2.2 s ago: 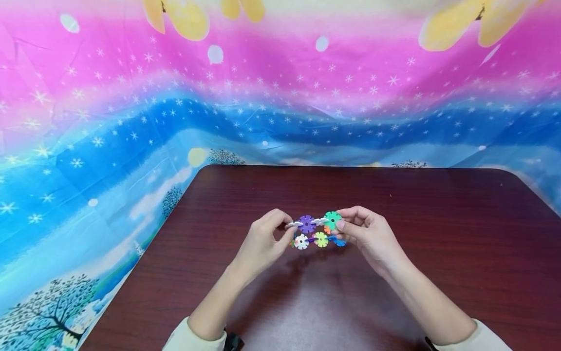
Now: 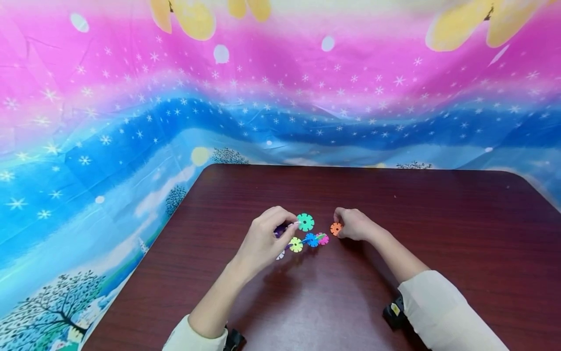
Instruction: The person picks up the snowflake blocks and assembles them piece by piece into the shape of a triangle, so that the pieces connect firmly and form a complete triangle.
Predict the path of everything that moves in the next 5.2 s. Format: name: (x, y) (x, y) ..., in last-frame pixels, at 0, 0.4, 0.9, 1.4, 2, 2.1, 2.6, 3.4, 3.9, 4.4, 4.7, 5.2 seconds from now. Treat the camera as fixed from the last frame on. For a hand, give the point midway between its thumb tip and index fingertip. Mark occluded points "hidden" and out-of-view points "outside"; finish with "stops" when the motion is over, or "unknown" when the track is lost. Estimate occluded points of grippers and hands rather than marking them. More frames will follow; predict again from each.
multicolored snowflake block assembly: (297, 238) (299, 239) (303, 244) (307, 246) (309, 249) (309, 249) (305, 248) (276, 231) (276, 232) (276, 232) (278, 234) (285, 239)
orange snowflake block: (336, 229) (338, 223) (335, 222) (332, 224) (330, 227) (331, 227) (327, 226) (292, 206) (293, 207) (293, 207) (295, 210) (303, 215)
pink snowflake block: (323, 239) (323, 239) (323, 239) (323, 239) (323, 239) (323, 239) (323, 239) (320, 238) (321, 238) (325, 240) (327, 235) (333, 216)
left hand: (302, 227) (303, 228) (308, 231) (312, 234) (311, 236) (311, 235) (307, 233) (277, 217) unknown
right hand: (340, 230) (344, 222) (342, 222) (340, 225) (337, 231) (336, 231) (332, 230) (323, 238) (325, 239) (333, 238) (334, 232) (339, 216)

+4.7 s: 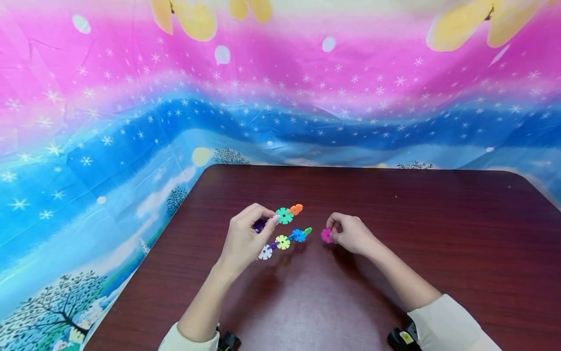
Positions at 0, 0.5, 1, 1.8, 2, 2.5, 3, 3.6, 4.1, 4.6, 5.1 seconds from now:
multicolored snowflake block assembly: (280, 234) (286, 239) (294, 242) (300, 238) (301, 236) (298, 232) (303, 228) (312, 229) (318, 230) (318, 232) (316, 235)
orange snowflake block: (296, 210) (304, 215) (314, 220) (317, 216) (318, 216) (306, 204) (296, 193) (311, 206) (319, 211) stops
pink snowflake block: (328, 235) (334, 216) (329, 214) (328, 210) (330, 210) (320, 198) (308, 184) (324, 199) (331, 205) stops
left hand: (281, 221) (289, 226) (298, 230) (302, 228) (302, 226) (289, 215) (277, 206) (294, 217) (302, 222) stops
right hand: (335, 232) (341, 216) (336, 213) (334, 209) (335, 208) (348, 208) (350, 215) (353, 197) (357, 197) (354, 201) (352, 203)

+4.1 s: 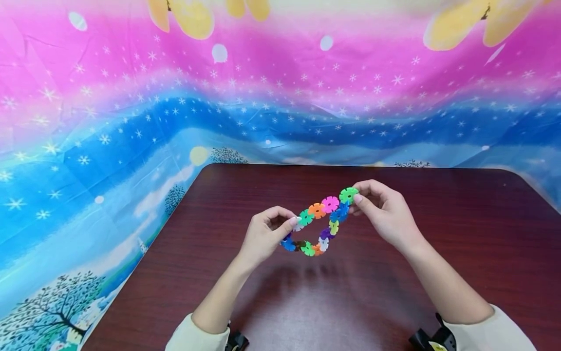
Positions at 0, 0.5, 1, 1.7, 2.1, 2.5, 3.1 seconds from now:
multicolored snowflake block assembly: (316, 228) (316, 231) (315, 233) (315, 234) (317, 228) (315, 220) (333, 220)
orange snowflake block: (317, 210) (319, 213) (316, 212) (319, 214) (313, 199) (306, 192) (326, 198)
pink snowflake block: (330, 204) (332, 208) (329, 207) (332, 210) (325, 190) (314, 181) (332, 190)
left hand: (300, 221) (301, 221) (299, 219) (302, 221) (298, 212) (297, 209) (309, 228)
right hand: (355, 195) (352, 199) (350, 202) (349, 204) (348, 220) (347, 246) (364, 242)

